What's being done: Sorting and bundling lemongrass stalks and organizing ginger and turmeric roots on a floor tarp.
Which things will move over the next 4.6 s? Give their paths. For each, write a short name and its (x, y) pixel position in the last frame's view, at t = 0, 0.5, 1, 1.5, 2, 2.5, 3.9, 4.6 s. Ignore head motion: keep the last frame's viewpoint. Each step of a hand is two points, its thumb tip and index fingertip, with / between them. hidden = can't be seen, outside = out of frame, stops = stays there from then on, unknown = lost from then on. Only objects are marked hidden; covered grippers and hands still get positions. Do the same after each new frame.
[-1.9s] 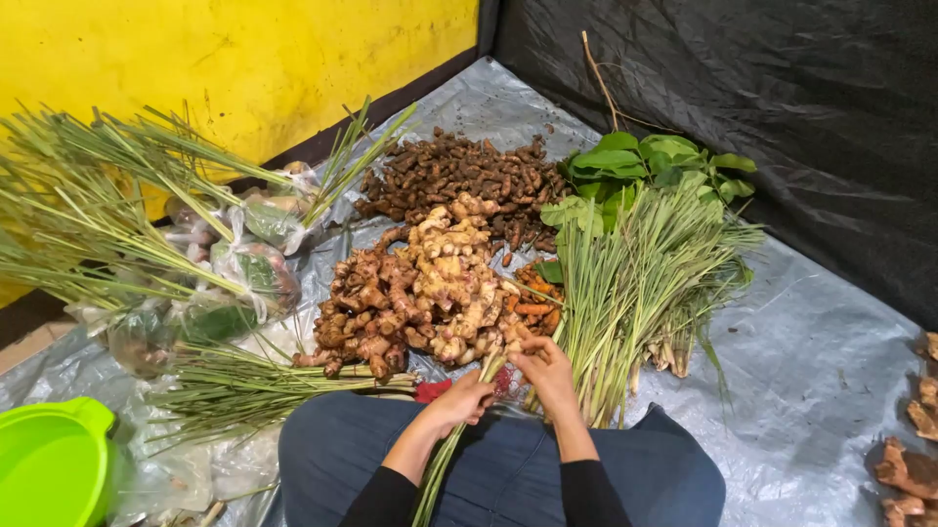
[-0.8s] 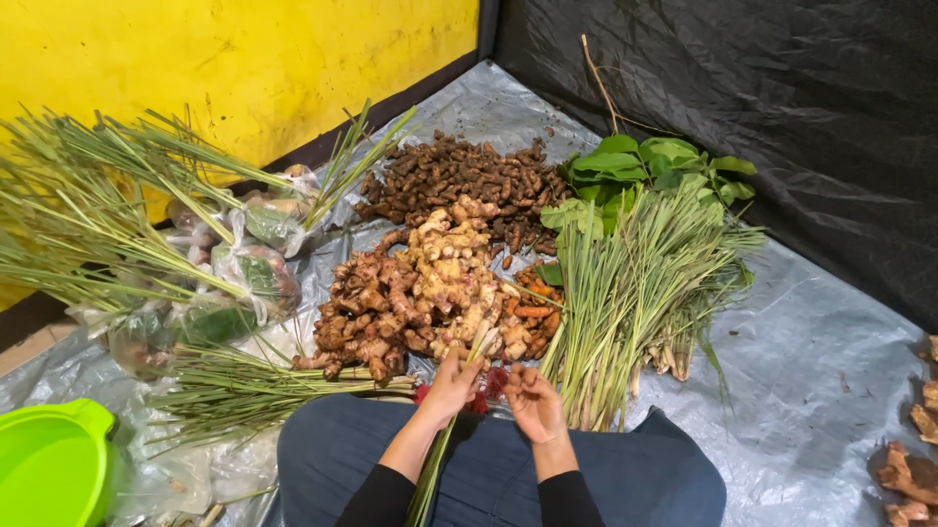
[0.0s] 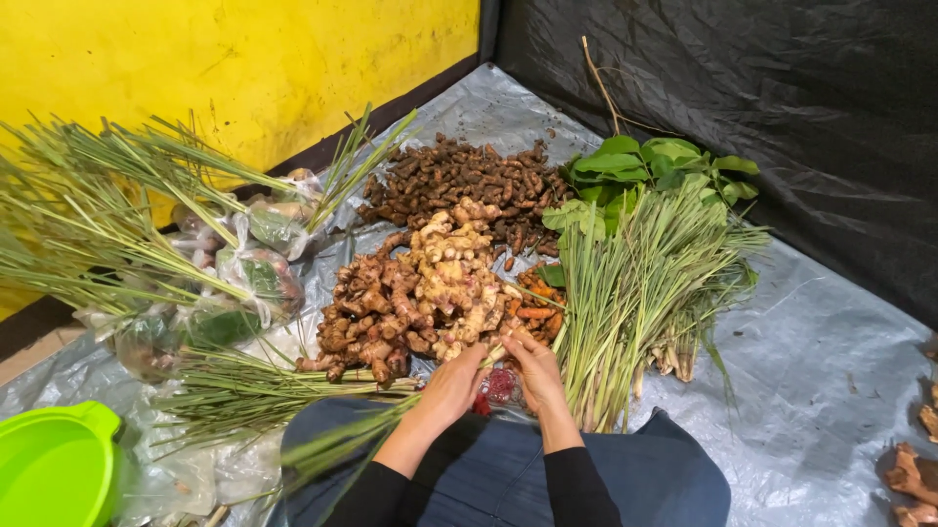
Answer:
lemongrass bundle: (390, 417) (373, 406) (371, 400) (361, 391) (354, 380) (322, 369) (295, 381) (306, 390)
left hand: (490, 369)/(487, 360) (490, 371)/(479, 375) (487, 377)/(476, 375) (479, 377)/(473, 366) (478, 377)/(470, 359) (420, 369)/(419, 360) (349, 348)/(326, 346) (394, 348)/(388, 360)
right hand: (504, 339)/(507, 330) (502, 352)/(505, 336) (523, 339)/(522, 331) (502, 338)/(486, 327) (489, 354)/(487, 343) (472, 349)/(473, 342) (415, 373)/(420, 365) (414, 379)/(420, 368)

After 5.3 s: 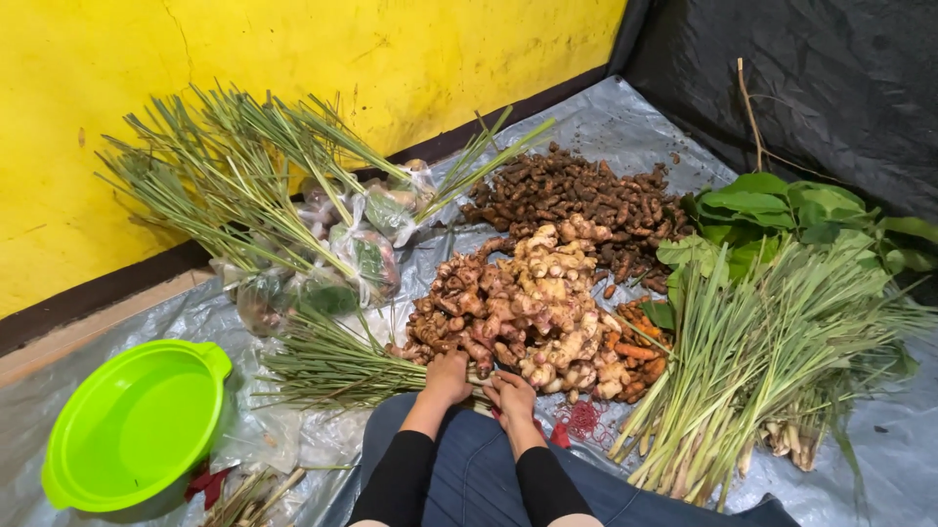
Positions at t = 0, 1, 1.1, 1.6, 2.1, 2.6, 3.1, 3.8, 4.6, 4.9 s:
lemongrass bundle: hidden hidden hidden hidden hidden hidden hidden hidden (629, 343) (607, 326)
pale ginger root piece: hidden (542, 356) (542, 356) (562, 340) (558, 299) hidden hidden hidden hidden hidden
left hand: (471, 387)/(465, 365) (541, 410)/(538, 391) (540, 435)/(541, 393) (575, 370)/(556, 322) (576, 337)/(581, 287) (497, 273)/(501, 256) (537, 313)/(535, 289) (548, 380)/(548, 369) (576, 409)/(587, 405) (566, 402)/(572, 387)
right hand: (494, 376)/(499, 370) (610, 410)/(604, 403) (610, 417)/(604, 409) (605, 411)/(602, 408) (612, 407)/(611, 405) (608, 408)/(607, 408) (633, 404)/(632, 405) (658, 418)/(672, 419) (600, 384)/(595, 378) (638, 388)/(637, 388)

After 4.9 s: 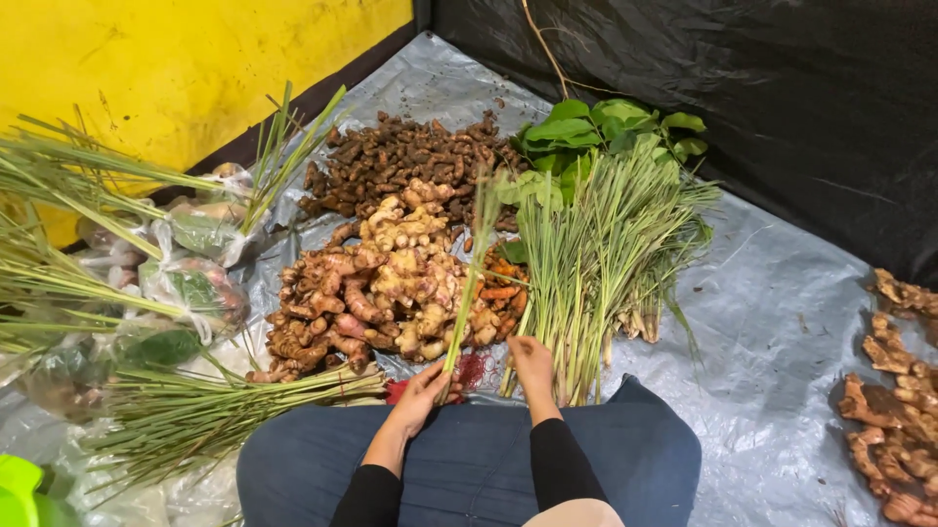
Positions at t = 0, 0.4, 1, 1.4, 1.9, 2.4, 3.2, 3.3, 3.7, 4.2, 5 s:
lemongrass bundle: (469, 293) (460, 287) (439, 284) (425, 286) (412, 280) (441, 274) (311, 354) (306, 368) (300, 387) (310, 383) (332, 383)
single lemongrass stalk: hidden (524, 324) (485, 318) hidden hidden hidden hidden hidden hidden hidden hidden
left hand: (448, 375)/(454, 359) (448, 376)/(453, 356) (440, 372)/(440, 353) (435, 371)/(437, 355) (429, 368)/(434, 348) (431, 368)/(434, 352) (308, 341)/(311, 325) (298, 354)/(296, 346) (419, 385)/(409, 337) (422, 368)/(416, 352) (446, 362)/(445, 343)
right hand: (509, 341)/(510, 341) (505, 375)/(518, 378) (450, 376)/(443, 367) (438, 379)/(438, 359) (434, 371)/(440, 370) (434, 373)/(425, 378) (444, 377)/(430, 372) (440, 376)/(430, 372) (423, 371)/(416, 370) (486, 356)/(488, 353) (472, 383)/(472, 385)

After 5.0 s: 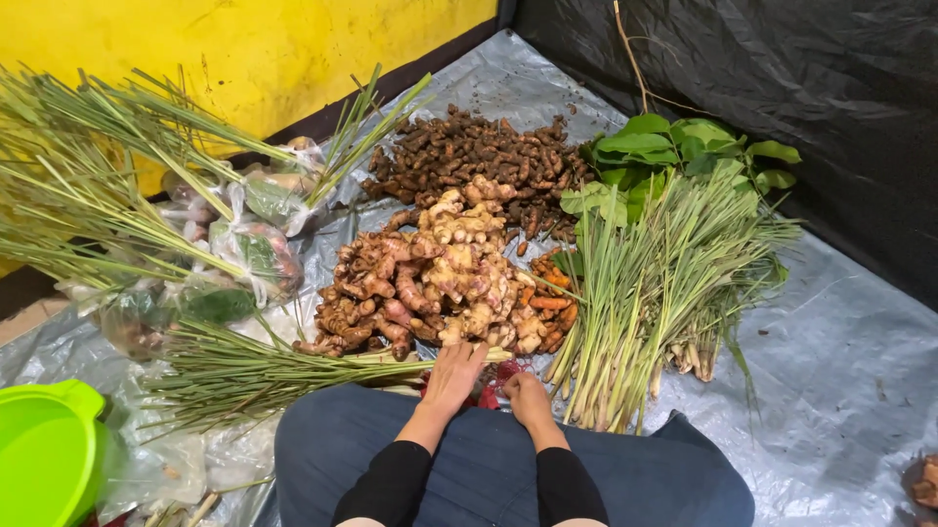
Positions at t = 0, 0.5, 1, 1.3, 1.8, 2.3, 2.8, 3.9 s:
left hand: (485, 364)/(486, 345) (485, 364)/(486, 345) (480, 361)/(479, 343) (479, 360)/(479, 342) (472, 355)/(479, 340) (476, 360)/(483, 343) (469, 364)/(468, 354) (467, 328)/(471, 305)
right hand: (507, 389)/(506, 390) (507, 381)/(508, 379) (520, 358)/(522, 350) (516, 355)/(525, 349) (500, 359)/(499, 348) (480, 369)/(488, 345) (483, 369)/(496, 345) (513, 360)/(511, 331)

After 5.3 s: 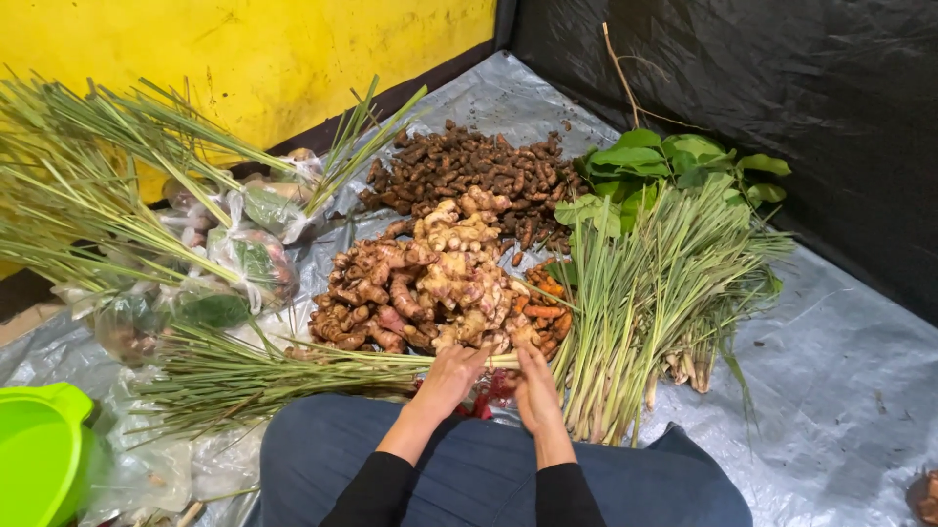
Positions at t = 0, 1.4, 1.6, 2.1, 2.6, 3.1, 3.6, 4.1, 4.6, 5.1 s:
lemongrass bundle: (378, 365) (288, 376) (288, 375) hidden hidden hidden hidden hidden hidden hidden
lemongrass bundle: hidden hidden hidden hidden hidden hidden (576, 316) (591, 287) (644, 296) (667, 288)
left hand: (483, 369)/(488, 354) (359, 373)/(360, 371) (366, 386)/(363, 366) (474, 366)/(468, 361) (514, 381)/(515, 379) (512, 381)/(512, 379) (524, 386)/(527, 382) (519, 396)/(533, 393) (507, 388)/(523, 357) (510, 390)/(522, 360)
right hand: (521, 349)/(519, 339) (513, 359)/(502, 351) (517, 357)/(510, 354) (589, 363)/(591, 366) (564, 380)/(585, 389) (555, 388)/(573, 394) (538, 365)/(545, 371) (543, 352)/(544, 354) (533, 353)/(530, 347) (552, 346)/(576, 302)

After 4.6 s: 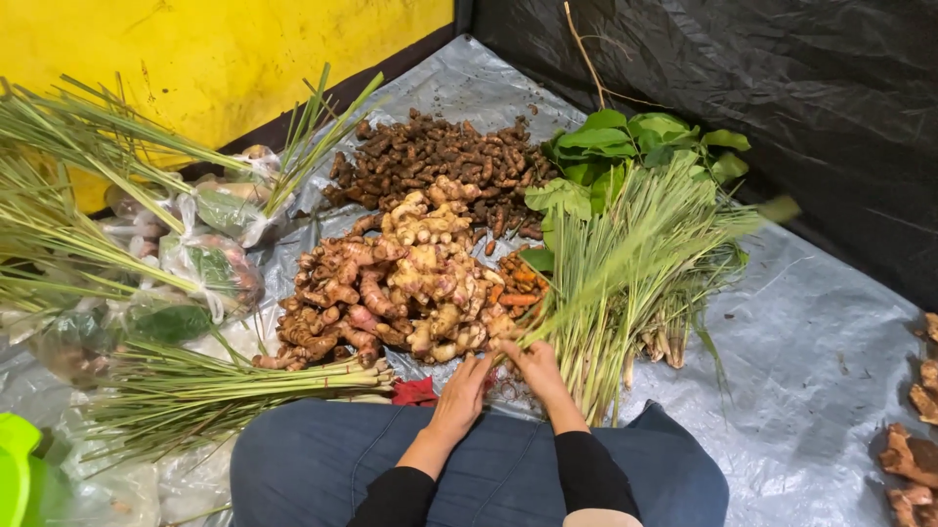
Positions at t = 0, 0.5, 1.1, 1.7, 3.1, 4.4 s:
lemongrass bundle: (608, 281) (629, 272) (508, 299) (512, 297) (547, 269) (604, 269)
left hand: (480, 380)/(494, 348) (483, 382)/(493, 351) (481, 376)/(493, 366) (488, 381)/(492, 373) (473, 405)/(481, 395) (498, 419)/(502, 414)
right hand: (504, 344)/(501, 338) (521, 336)/(543, 291) (491, 360)/(492, 361) (535, 331)/(532, 334) (530, 331)/(549, 298) (529, 328)/(529, 319)

